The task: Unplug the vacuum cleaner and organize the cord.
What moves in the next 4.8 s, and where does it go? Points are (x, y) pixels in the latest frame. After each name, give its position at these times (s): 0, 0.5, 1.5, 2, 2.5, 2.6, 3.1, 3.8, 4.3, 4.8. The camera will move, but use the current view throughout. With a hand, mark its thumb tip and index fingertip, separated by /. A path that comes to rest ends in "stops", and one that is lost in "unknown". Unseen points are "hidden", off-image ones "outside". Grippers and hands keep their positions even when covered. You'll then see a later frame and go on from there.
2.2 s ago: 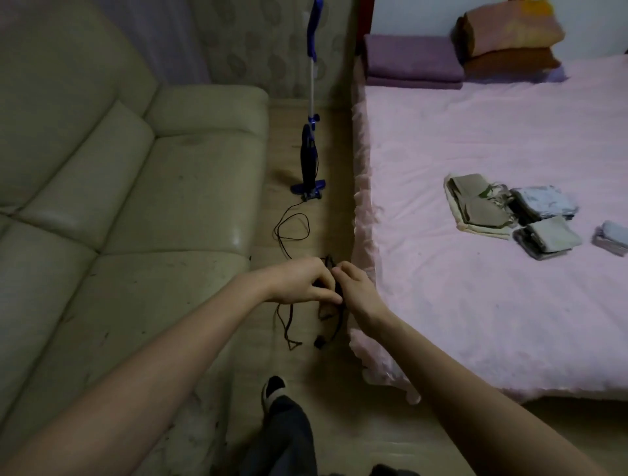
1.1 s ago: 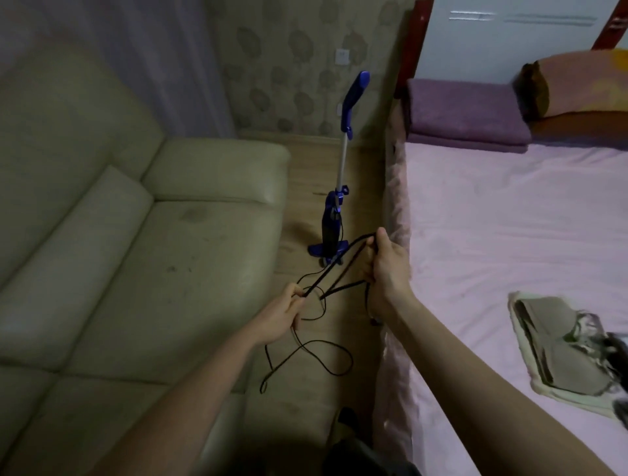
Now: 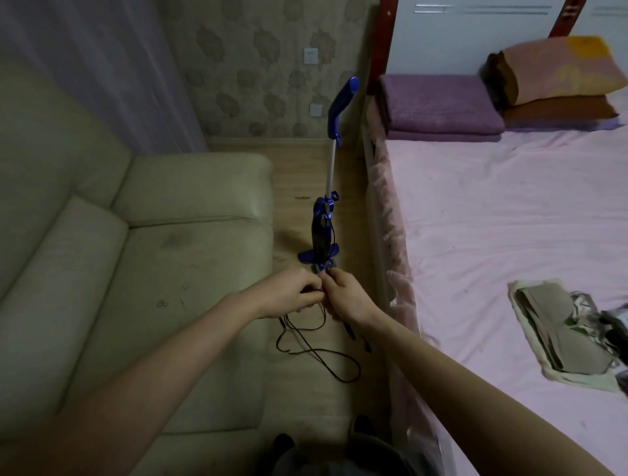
black power cord: (319, 314) (339, 321) (328, 300) (349, 289) (363, 292) (366, 292) (361, 307) (363, 315) (401, 283) (349, 293)
left hand: (328, 294)/(314, 307) (330, 309)/(313, 321) (315, 235)/(329, 246) (334, 319)/(318, 293) (348, 316)/(347, 324) (351, 319)/(347, 322) (330, 293)/(333, 304) (360, 309)/(343, 318) (280, 283)/(280, 302) (306, 217)/(316, 234)
right hand: (321, 271)/(315, 285) (344, 279)/(338, 290) (311, 297)/(309, 305) (340, 262)/(331, 276) (366, 263)/(354, 272) (370, 261)/(357, 270) (387, 275)/(388, 274) (358, 275)/(354, 289) (407, 245)/(403, 263) (332, 298)/(332, 295)

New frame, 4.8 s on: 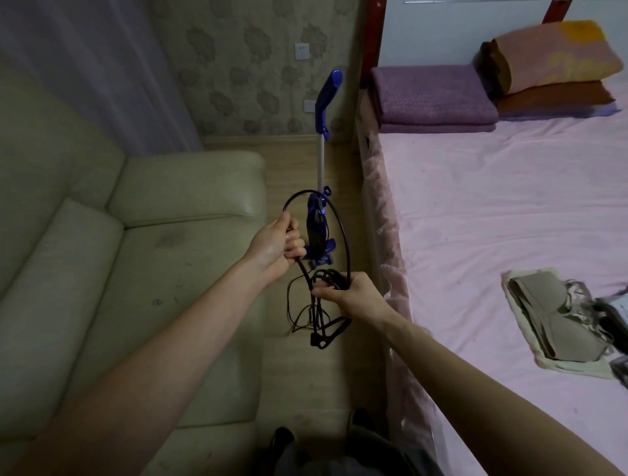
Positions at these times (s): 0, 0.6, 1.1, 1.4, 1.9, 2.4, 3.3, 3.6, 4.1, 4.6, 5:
black power cord: (329, 285) (344, 278) (358, 297) (395, 289) (354, 290) (344, 278) (354, 279) (356, 280) (377, 297) (364, 302) (357, 299)
left hand: (286, 211)/(295, 227) (300, 295)/(309, 278) (314, 299)/(314, 313) (322, 314)/(317, 328) (313, 278)/(303, 302) (301, 231)/(306, 248) (324, 306)/(322, 309) (336, 296)/(341, 291) (311, 283)/(307, 293) (319, 328)/(310, 328) (341, 310)/(326, 317)
right hand: (313, 289)/(313, 287) (333, 255)/(342, 262) (366, 261)/(373, 265) (373, 258)/(366, 266) (362, 250)/(361, 265) (320, 277)/(333, 282) (344, 253)/(340, 262) (346, 252)/(342, 262) (371, 261)/(379, 271) (368, 251)/(364, 263) (336, 270)/(335, 291)

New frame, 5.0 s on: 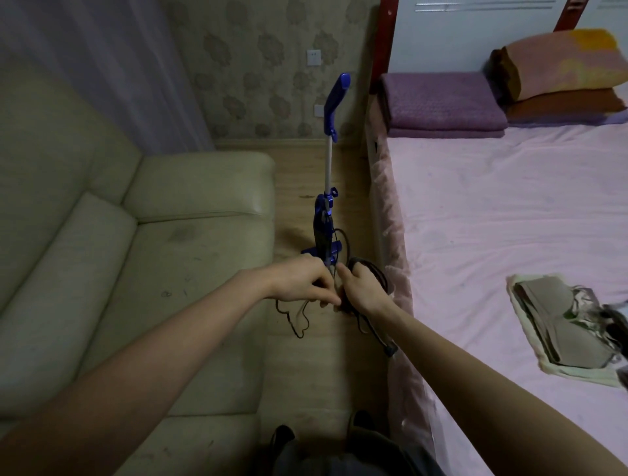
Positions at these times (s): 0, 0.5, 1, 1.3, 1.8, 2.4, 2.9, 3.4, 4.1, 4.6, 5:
black power cord: (358, 290) (363, 258) (346, 256) (354, 247) (378, 284) (343, 286) (379, 250) (331, 263) (396, 243) (408, 228) (382, 167)
left hand: (342, 299)/(327, 305) (293, 239)/(298, 252) (290, 199)/(302, 208) (322, 294)/(323, 283) (288, 281)/(285, 284) (338, 270)/(321, 276) (284, 244)/(291, 257) (318, 201)/(329, 215) (364, 252)/(365, 267) (341, 236)/(340, 238) (350, 188)/(339, 185)
right hand: (339, 262)/(337, 282) (335, 254)/(349, 265) (330, 250)/(330, 260) (345, 224)/(338, 234) (389, 240)/(384, 252) (335, 259)/(335, 276) (354, 251)/(358, 260) (315, 279)/(316, 274) (396, 212)/(401, 221) (414, 193)/(401, 195) (364, 163)/(361, 179)

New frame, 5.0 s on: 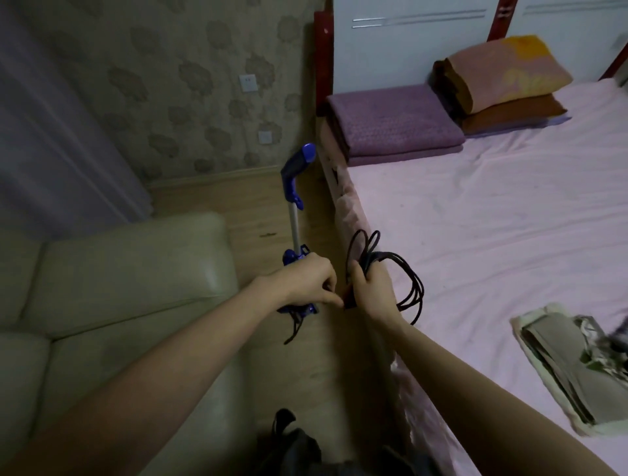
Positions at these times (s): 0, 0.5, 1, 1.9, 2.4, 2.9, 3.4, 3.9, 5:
black power cord: (381, 267) (388, 239) (366, 235) (355, 235) (372, 246) (362, 244) (342, 252) (319, 252) (294, 253)
left hand: (344, 304)/(329, 302) (308, 243)/(310, 257) (324, 229)/(320, 243) (341, 183)/(349, 200) (353, 250)/(352, 259) (335, 237)/(335, 250) (307, 256)/(307, 264) (305, 260)/(302, 260) (280, 244)/(282, 247)
right hand: (355, 262)/(353, 280) (375, 230)/(375, 244) (371, 214)/(380, 227) (339, 234)/(342, 243) (366, 222)/(360, 229) (352, 213)/(357, 226) (345, 226)/(338, 229) (318, 241)/(313, 248) (314, 249)/(317, 246)

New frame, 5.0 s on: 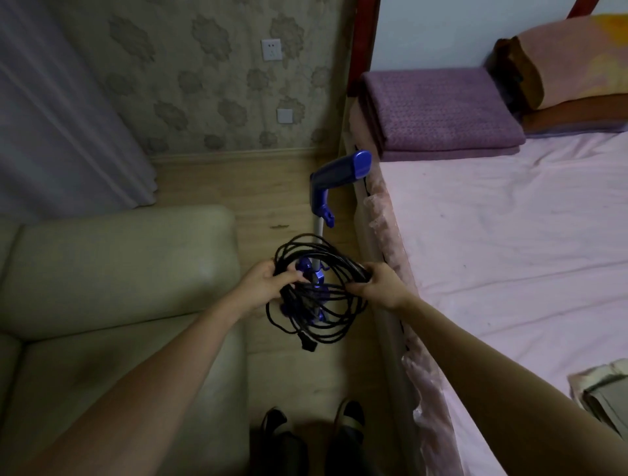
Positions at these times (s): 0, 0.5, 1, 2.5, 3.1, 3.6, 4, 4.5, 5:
blue stick vacuum cleaner: (317, 260) (317, 260) (317, 260) (317, 250) (329, 254) stops
black power cord: (319, 288) (327, 289) (346, 300) (308, 307) (335, 281) (362, 270) (342, 231) (333, 229) (334, 231)
left hand: (301, 275)/(304, 282) (293, 264)/(297, 285) (324, 313)/(319, 296) (297, 246)/(301, 288) (315, 226)/(323, 259) (353, 213)/(350, 243) (310, 217)/(316, 210) (313, 206)/(312, 211) (319, 215)/(307, 201)
right hand: (345, 285)/(348, 278) (343, 270)/(347, 275) (354, 243)/(355, 272) (328, 213)/(315, 218) (331, 268)/(333, 250) (362, 248)/(355, 247) (340, 198)/(340, 203) (327, 202)/(329, 206) (335, 201)/(328, 200)

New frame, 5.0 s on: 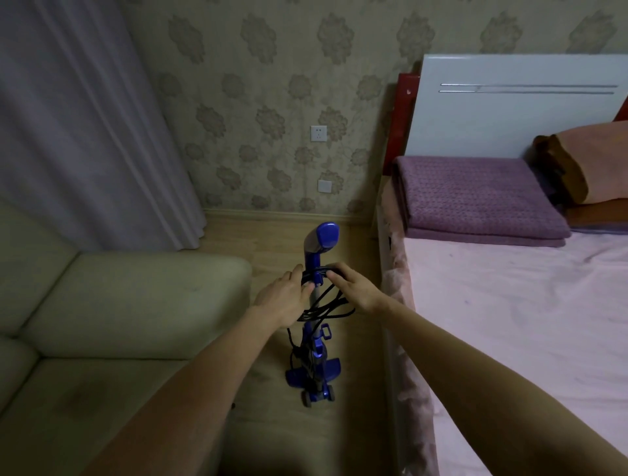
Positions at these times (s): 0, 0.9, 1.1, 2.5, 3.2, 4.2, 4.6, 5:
blue stick vacuum cleaner: (314, 324) (319, 324) (317, 359) outside hidden hidden hidden hidden
black power cord: (324, 299) (317, 307) (308, 350) outside hidden hidden hidden hidden
left hand: (311, 281)/(305, 265) (323, 252)/(323, 259) (347, 294)/(350, 307) outside unknown
right hand: (325, 270)/(323, 268) (318, 262)/(322, 271) (330, 334)/(337, 337) unknown

